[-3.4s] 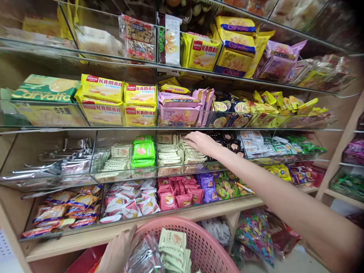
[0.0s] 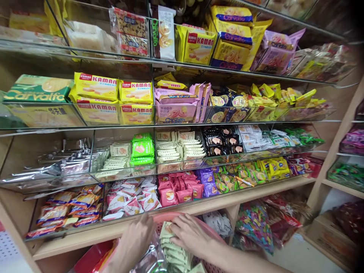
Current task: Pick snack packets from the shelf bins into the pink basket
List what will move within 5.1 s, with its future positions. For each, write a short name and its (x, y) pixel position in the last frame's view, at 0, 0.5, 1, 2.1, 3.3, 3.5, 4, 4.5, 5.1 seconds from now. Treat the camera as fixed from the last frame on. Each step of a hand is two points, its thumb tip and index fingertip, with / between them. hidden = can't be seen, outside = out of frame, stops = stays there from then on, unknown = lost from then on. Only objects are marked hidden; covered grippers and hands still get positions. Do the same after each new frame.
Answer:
pink plastic basket: (173, 246) (171, 243) (181, 243) (181, 242) (184, 258) (183, 257) (183, 257) (181, 254) (182, 253)
pale green snack packets: hidden hidden (188, 137) (186, 138) outside outside outside outside (195, 271)
left hand: (153, 225)/(154, 227) (170, 216)/(174, 211) (163, 211)/(167, 218) (163, 212)/(167, 214) (165, 213)/(168, 221) (165, 213)/(171, 217) (165, 214)/(171, 214) (165, 214)/(170, 224) (163, 213)/(169, 222)
right hand: (171, 242)/(171, 230) (172, 242)/(169, 227) (192, 139)/(188, 139) (186, 135)/(185, 136) outside/(193, 269) outside outside outside/(194, 269) (185, 189)/(191, 182)

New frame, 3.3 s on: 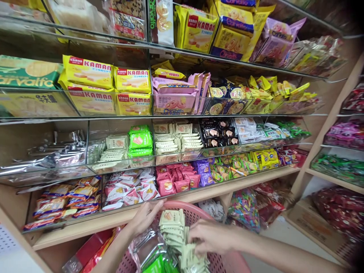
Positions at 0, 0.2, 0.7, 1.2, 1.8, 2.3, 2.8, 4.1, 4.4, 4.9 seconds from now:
pale green snack packets: hidden hidden hidden hidden (183, 128) (183, 128) (185, 131) (190, 256) (188, 255) (185, 259)
right hand: (196, 255)/(191, 249) (196, 261)/(192, 257) (195, 258)/(191, 255) (192, 255)/(191, 250) (184, 179)/(189, 172) (189, 134)/(188, 133) (188, 132)/(187, 131) (188, 260)/(183, 248) (189, 254)/(185, 241) (190, 256)/(188, 254)

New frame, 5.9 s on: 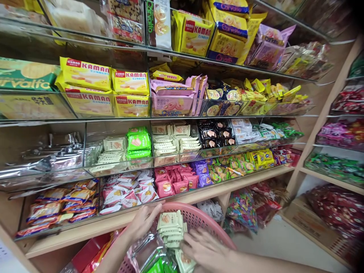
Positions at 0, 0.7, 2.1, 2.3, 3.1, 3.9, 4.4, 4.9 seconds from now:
pale green snack packets: (184, 260) (184, 257) (190, 250) (190, 250) (190, 250) (190, 250) (190, 250) hidden
pale green snack packets: hidden (188, 145) (188, 145) (188, 145) (188, 144) (187, 144) (193, 151) (190, 248)
left hand: (162, 206)/(167, 213) (161, 205)/(163, 219) (162, 206)/(164, 216) (162, 206)/(164, 214) (162, 205)/(165, 218) (162, 205)/(167, 213) (162, 205)/(163, 220) (162, 205)/(166, 208)
right hand: outside/(185, 248) (190, 260)/(185, 245) (187, 149)/(188, 141) (187, 147)/(188, 141) (188, 148)/(187, 145) (189, 148)/(189, 145) (198, 155)/(196, 151) (189, 252)/(182, 243)

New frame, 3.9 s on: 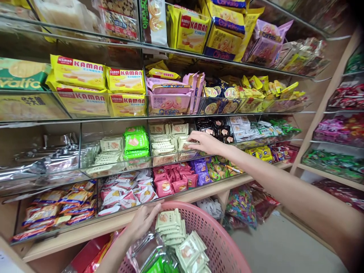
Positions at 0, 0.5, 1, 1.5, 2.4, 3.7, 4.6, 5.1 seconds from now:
pale green snack packets: (185, 143) (191, 150) (190, 246) (188, 247) (186, 251) (188, 242) stops
left hand: (161, 205)/(166, 213) (161, 205)/(162, 219) (161, 205)/(165, 207) (161, 205)/(163, 217) (161, 206)/(164, 215) (162, 205)/(166, 217) (161, 205)/(163, 218) (161, 206)/(162, 219)
right hand: (188, 146)/(187, 144) (196, 153)/(195, 150) (189, 251)/(181, 242) (188, 248)/(188, 240) (193, 268)/(184, 247) (185, 151)/(187, 143) (183, 145)/(184, 148) (182, 139)/(183, 142)

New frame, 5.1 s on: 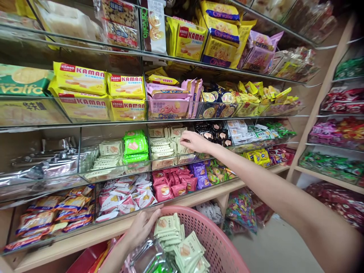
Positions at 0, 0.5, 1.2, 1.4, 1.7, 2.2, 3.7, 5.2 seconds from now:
right hand: (181, 143)/(182, 145) (186, 152)/(179, 139) (189, 151)/(178, 141) (188, 151)/(177, 141) (188, 149)/(183, 143) (190, 149)/(181, 145) (183, 151)/(180, 142) (185, 131)/(182, 131)

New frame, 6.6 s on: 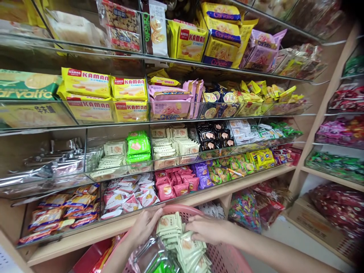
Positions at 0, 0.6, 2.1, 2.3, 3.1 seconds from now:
pale green snack packets: hidden (188, 252) (190, 240) stops
left hand: (163, 209)/(164, 223) (162, 209)/(166, 221) (162, 210)/(166, 218) (162, 210)/(165, 222) (162, 210)/(169, 214)

